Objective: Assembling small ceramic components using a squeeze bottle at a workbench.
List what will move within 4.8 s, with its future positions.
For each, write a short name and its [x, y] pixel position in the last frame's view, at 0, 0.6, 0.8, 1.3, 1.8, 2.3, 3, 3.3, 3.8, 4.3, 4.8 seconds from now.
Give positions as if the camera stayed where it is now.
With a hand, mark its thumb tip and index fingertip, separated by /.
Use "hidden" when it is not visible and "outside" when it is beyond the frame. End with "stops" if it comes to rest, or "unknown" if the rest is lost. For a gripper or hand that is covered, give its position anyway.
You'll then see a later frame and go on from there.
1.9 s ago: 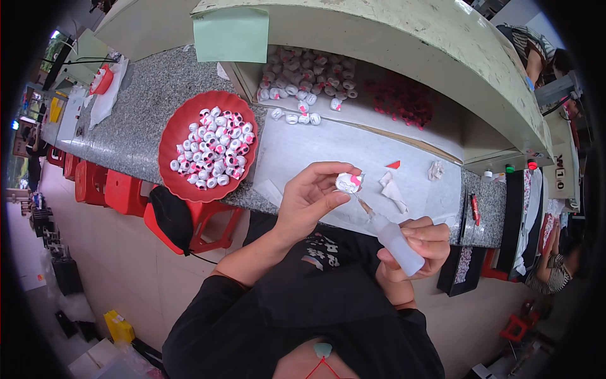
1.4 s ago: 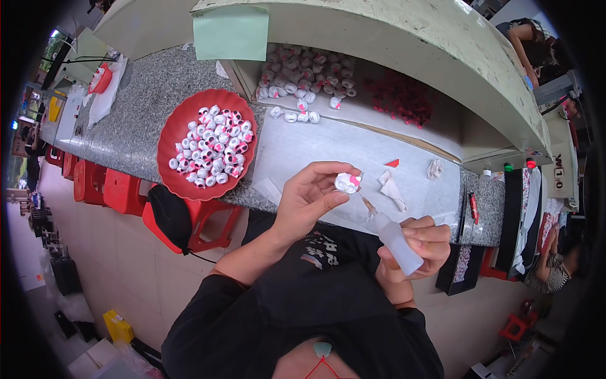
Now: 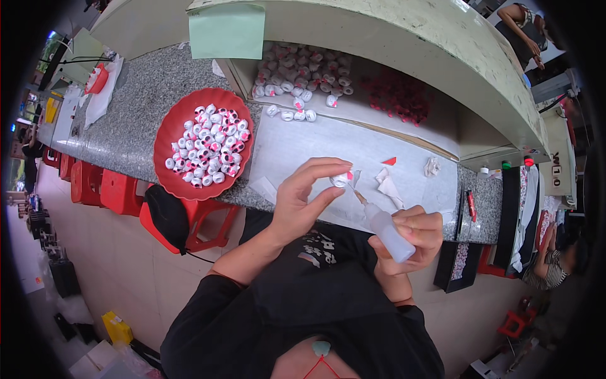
translucent squeeze bottle: [388, 233] [384, 109] [396, 124] [409, 191] [398, 205] [392, 208] [394, 215] [391, 213] [390, 211] [386, 215] [394, 192]
white and pink figurine head: [342, 177] [291, 150] [306, 153] [355, 177] [359, 187] [359, 200] [364, 203] [362, 202] [356, 196] [350, 202] [346, 191]
small pink piece: hidden hidden hidden [380, 175] [359, 194] [365, 205] [369, 206] [367, 206] [361, 199] [355, 205] [350, 193]
left hand: [339, 193]/[345, 169] [293, 164]/[285, 137] [305, 167]/[300, 138] [354, 193]/[355, 164] [351, 197]/[360, 179] [352, 211]/[359, 191] [354, 214]/[364, 194] [353, 214]/[361, 192] [350, 212]/[354, 188] [348, 213]/[350, 190] [348, 203]/[347, 182]
right hand: [364, 240]/[400, 231] [383, 118]/[389, 113] [387, 122]/[393, 112] [383, 181]/[384, 174] [368, 200]/[373, 197] [359, 212]/[367, 186] [363, 214]/[371, 198] [361, 215]/[370, 194] [360, 210]/[363, 188] [357, 214]/[359, 191] [391, 188]/[396, 184]

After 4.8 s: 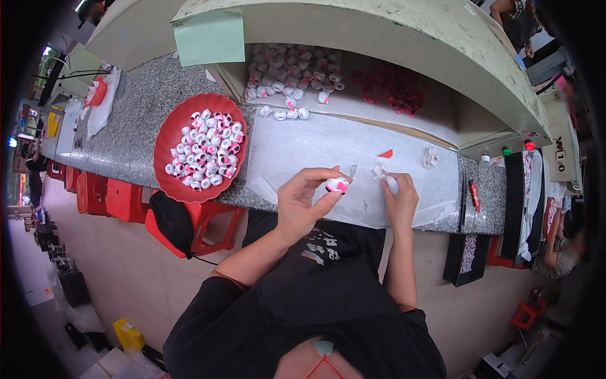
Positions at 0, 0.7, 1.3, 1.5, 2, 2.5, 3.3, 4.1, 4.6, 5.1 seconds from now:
translucent squeeze bottle: [392, 186] [403, 193] [358, 192] [375, 182] [389, 188] [351, 160] [447, 201] [423, 181] [408, 223] [395, 229]
white and pink figurine head: [336, 186] [327, 175] [327, 183] [212, 134] hidden hidden hidden hidden hidden hidden
white and pink figurine head: [266, 111] [266, 111] [266, 111] [266, 111] hidden hidden hidden [341, 85] [344, 165] [347, 171]
small pink piece: [341, 188] [331, 177] [331, 185] hidden hidden hidden hidden hidden hidden hidden
left hand: [339, 197]/[336, 176] [327, 187]/[325, 167] [321, 195]/[320, 174] [221, 151]/[216, 136] [273, 117]/[274, 112] [315, 134]/[322, 123] [412, 148]/[417, 144] [342, 91]/[341, 84] [341, 180]/[341, 151] [346, 186]/[346, 159]
right hand: [389, 182]/[393, 177] [384, 187]/[389, 174] [332, 196]/[332, 173] [353, 186]/[358, 155] [371, 189]/[382, 163] [343, 163]/[352, 151] [445, 204]/[452, 194] [417, 187]/[425, 178] [371, 230]/[416, 215] [365, 233]/[403, 222]

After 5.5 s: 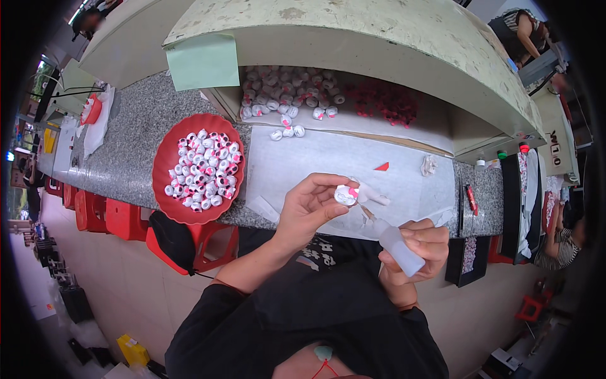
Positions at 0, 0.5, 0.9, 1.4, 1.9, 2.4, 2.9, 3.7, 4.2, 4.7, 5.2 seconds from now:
translucent squeeze bottle: [401, 250] [399, 254] [397, 251] [399, 252] [393, 251] [391, 252] [416, 204] [401, 177] [378, 199] [371, 211] [370, 214]
white and pink figurine head: [347, 194] [346, 196] [348, 197] [345, 196] [345, 201] [344, 199] [303, 167] [316, 172] [335, 189] [337, 209] [336, 209]
small pink piece: hidden hidden hidden hidden hidden hidden hidden [362, 170] [338, 195] [345, 211] [344, 210]
left hand: [346, 210]/[344, 181] [346, 212]/[344, 183] [348, 213]/[347, 184] [345, 212]/[343, 181] [346, 217]/[348, 190] [343, 216]/[347, 190] [306, 182]/[297, 155] [321, 188]/[317, 162] [335, 204]/[336, 183] [332, 216]/[335, 199] [330, 217]/[334, 202]
right hand: [370, 255]/[406, 244] [369, 259]/[404, 247] [369, 257]/[408, 244] [370, 257]/[405, 243] [361, 257]/[399, 245] [362, 260]/[396, 247] [403, 205]/[423, 201] [373, 172]/[375, 171] [349, 198]/[354, 191] [340, 220]/[345, 200] [338, 219]/[340, 198]

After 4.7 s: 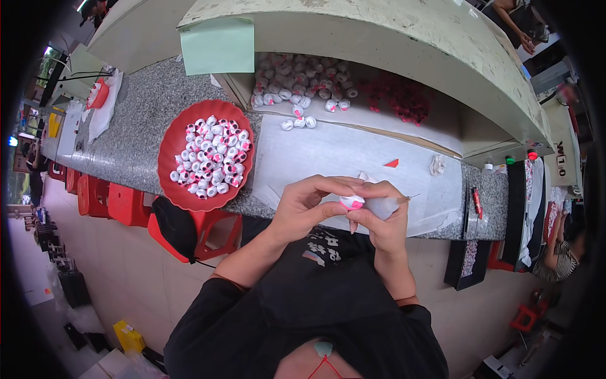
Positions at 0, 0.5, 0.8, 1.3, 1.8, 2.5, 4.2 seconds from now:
translucent squeeze bottle: [382, 207] [381, 209] [377, 208] [335, 206] [412, 210] [442, 216] [429, 217]
white and pink figurine head: [351, 201] [350, 201] [348, 199] [305, 199] hidden hidden hidden
small pink piece: [356, 205] [355, 204] [353, 201] [308, 201] hidden hidden hidden
left hand: [343, 209]/[346, 192] [340, 209]/[345, 195] [341, 215]/[345, 192] [300, 207]/[300, 194] [332, 183]/[337, 164] [444, 180]/[438, 177] [365, 107]/[366, 99]
right hand: [350, 213]/[356, 193] [348, 212]/[351, 191] [347, 212]/[351, 187] [316, 212]/[315, 194] [414, 200]/[411, 200] [451, 210]/[446, 201] [429, 215]/[431, 203]

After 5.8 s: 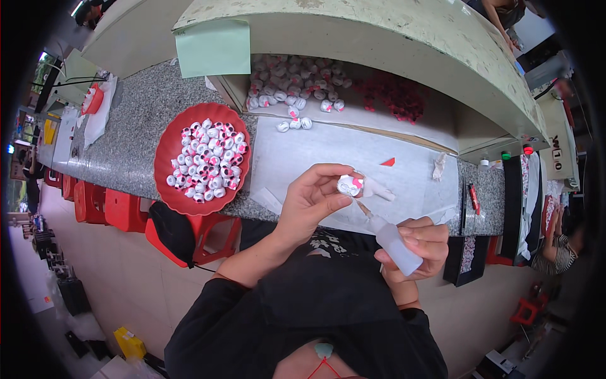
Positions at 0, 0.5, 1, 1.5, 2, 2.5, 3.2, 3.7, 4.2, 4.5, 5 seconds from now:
translucent squeeze bottle: [398, 248] [401, 250] [398, 251] [393, 251] [403, 237] [377, 108] [393, 186] [383, 195] [392, 207] [384, 207] [391, 200]
white and pink figurine head: [350, 186] [351, 189] [353, 191] [351, 191] [346, 186] [287, 152] [349, 168] [349, 178] [364, 198] [358, 198] [363, 188]
small pink piece: hidden hidden hidden hidden hidden hidden [356, 178] [353, 179] [367, 201] [359, 201] [366, 191]
left hand: [349, 202]/[348, 172] [349, 206]/[349, 176] [352, 208]/[352, 178] [351, 209]/[356, 182] [346, 206]/[353, 180] [294, 168]/[284, 140] [344, 179]/[347, 158] [345, 191]/[347, 170] [352, 210]/[358, 193] [347, 206]/[351, 189] [354, 202]/[359, 180]
right hand: [368, 254]/[406, 242] [373, 254]/[411, 245] [370, 255]/[408, 246] [366, 256]/[402, 246] [376, 244]/[412, 232] [373, 111]/[382, 104] [366, 182]/[365, 180] [359, 190]/[366, 178] [360, 209]/[366, 191] [354, 210]/[359, 191] [362, 200]/[365, 181]

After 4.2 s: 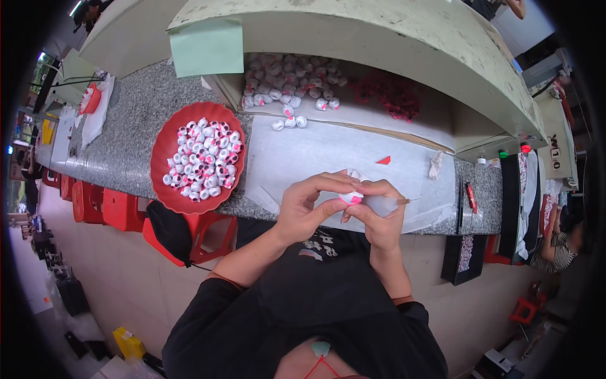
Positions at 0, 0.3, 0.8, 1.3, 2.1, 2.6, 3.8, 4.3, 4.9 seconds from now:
translucent squeeze bottle: [381, 205] [373, 205] [380, 198] [344, 192] [401, 197] [420, 215] [396, 248] [394, 249] [396, 239]
white and pink figurine head: [351, 196] [343, 196] [350, 187] [313, 186] hidden hidden hidden hidden hidden
white and pink figurine head: [333, 102] [333, 102] [333, 102] [333, 102] [336, 108] [344, 174] [348, 189] [349, 192] [344, 186]
small pink piece: [355, 200] [348, 200] [355, 190] [317, 188] hidden hidden hidden hidden hidden
left hand: [341, 209]/[346, 192] [336, 205]/[339, 188] [343, 201]/[347, 179] [310, 199]/[309, 185] [335, 115]/[330, 105] [339, 184]/[338, 158] [343, 202]/[343, 173] [345, 205]/[346, 177] [338, 203]/[343, 180]
right hand: [349, 208]/[354, 190] [343, 209]/[347, 190] [351, 199]/[353, 180] [318, 199]/[316, 174] [395, 206]/[400, 188] [411, 218]/[429, 204] [370, 255]/[407, 246] [368, 255]/[405, 245] [371, 244]/[407, 233]

